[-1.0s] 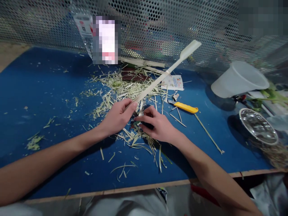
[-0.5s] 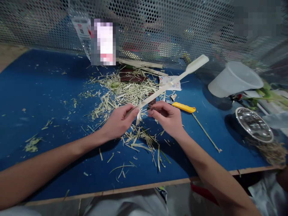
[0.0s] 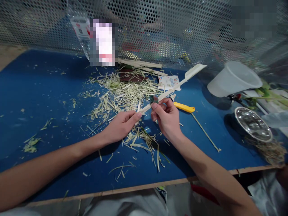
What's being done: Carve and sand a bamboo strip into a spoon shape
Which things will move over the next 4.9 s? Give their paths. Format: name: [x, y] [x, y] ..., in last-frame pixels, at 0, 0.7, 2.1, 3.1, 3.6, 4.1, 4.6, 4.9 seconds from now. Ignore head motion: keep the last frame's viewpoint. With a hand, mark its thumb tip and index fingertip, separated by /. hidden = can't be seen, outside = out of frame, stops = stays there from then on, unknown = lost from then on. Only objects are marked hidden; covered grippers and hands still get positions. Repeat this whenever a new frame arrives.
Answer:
carved bamboo spoon strip: [166, 94] [165, 94] [175, 89] [168, 97] [170, 95] [163, 99] [161, 100] [166, 96]
small dark sandpaper piece: [154, 100] [150, 105] [150, 100] [151, 99] [163, 93] [170, 89] [168, 90] [155, 97]
right hand: [152, 104]/[159, 106] [150, 105]/[159, 109] [147, 112]/[149, 105] [151, 103]/[157, 113] [161, 97]/[168, 106] [165, 93]/[172, 105] [165, 93]/[171, 105] [152, 102]/[158, 109]

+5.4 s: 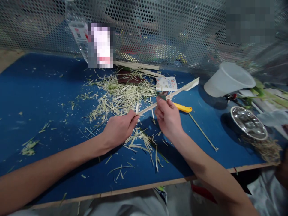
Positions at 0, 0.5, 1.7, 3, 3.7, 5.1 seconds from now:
small dark sandpaper piece: [162, 95] [167, 94] [164, 94] [174, 89] [151, 100] [174, 89]
left hand: [138, 118]/[134, 122] [135, 116]/[132, 120] [137, 115]/[132, 117] [136, 115]/[132, 119] [137, 115]/[132, 119] [135, 115]/[130, 117]
right hand: [156, 98]/[162, 104] [168, 90]/[162, 97] [163, 93]/[170, 104] [168, 91]/[175, 98] [149, 100]/[155, 108] [174, 87]/[173, 95]

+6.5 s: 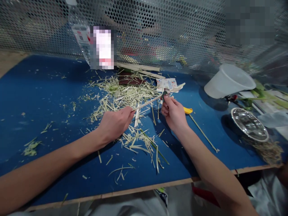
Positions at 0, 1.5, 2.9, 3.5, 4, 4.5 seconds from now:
carved bamboo spoon strip: [156, 99] [156, 103] [145, 99] [147, 101] [146, 104] [143, 105]
small dark sandpaper piece: [165, 95] [165, 97] [163, 96] [157, 99] [153, 100] [148, 104]
left hand: [135, 114]/[129, 116] [135, 118]/[130, 120] [120, 107]/[116, 110] [124, 111]/[122, 113] [126, 115]/[121, 117] [127, 117]/[122, 119]
right hand: [165, 94]/[166, 102] [166, 92]/[165, 105] [161, 99]/[156, 99] [159, 100]/[156, 99] [152, 102]/[150, 99] [150, 106]/[145, 102]

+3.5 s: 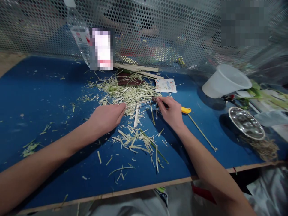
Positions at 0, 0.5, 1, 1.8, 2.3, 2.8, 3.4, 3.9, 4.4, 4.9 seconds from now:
carved bamboo spoon strip: [146, 101] [146, 104] [143, 105] [141, 108] [143, 107] [144, 106] [146, 105] [145, 106] [142, 108] [144, 106]
small dark sandpaper piece: [157, 99] [153, 101] [147, 105] [146, 106] [155, 101] [157, 102] [155, 103] [152, 104] [148, 109] [155, 104]
left hand: [124, 111]/[122, 113] [126, 115]/[121, 118] [126, 117]/[121, 119] [126, 117]/[122, 120] [125, 119]/[122, 121] [127, 118]/[122, 119] stops
right hand: [158, 100]/[155, 99] [152, 103]/[150, 100] [149, 106]/[145, 103] [147, 106]/[142, 104] [152, 103]/[146, 101] [156, 102]/[150, 98] [156, 103]/[152, 99] [152, 105]/[148, 102] [150, 107]/[145, 106] [153, 105]/[147, 102]

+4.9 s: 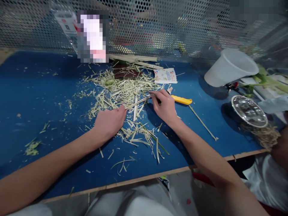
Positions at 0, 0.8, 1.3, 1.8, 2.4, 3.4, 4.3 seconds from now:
small dark sandpaper piece: [153, 97] [154, 98] [150, 97] [145, 102] [149, 101] [150, 102] [152, 98]
right hand: [151, 98]/[146, 95] [152, 98]/[149, 97] [150, 98]/[147, 96] [146, 100]/[142, 100] [149, 100]/[145, 99] [148, 100]/[146, 101] [150, 98]/[148, 99]

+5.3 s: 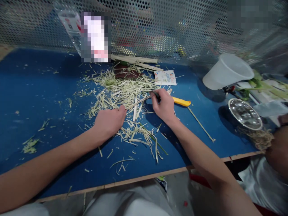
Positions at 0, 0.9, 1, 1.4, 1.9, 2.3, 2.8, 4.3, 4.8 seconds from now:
small dark sandpaper piece: [156, 96] [151, 99] [147, 105] [164, 93] [151, 95] [156, 98] [156, 97] [151, 95] [147, 97]
left hand: [126, 113]/[120, 114] [126, 112]/[120, 113] [126, 112]/[120, 113] [125, 104]/[120, 106] [125, 110]/[121, 111] stops
right hand: [152, 96]/[149, 97] [150, 99]/[148, 100] [145, 103]/[144, 104] [161, 92]/[158, 94] [152, 100]/[148, 99] [155, 97]/[152, 95] [152, 97]/[147, 95] [148, 100]/[143, 97] [148, 101]/[143, 98]

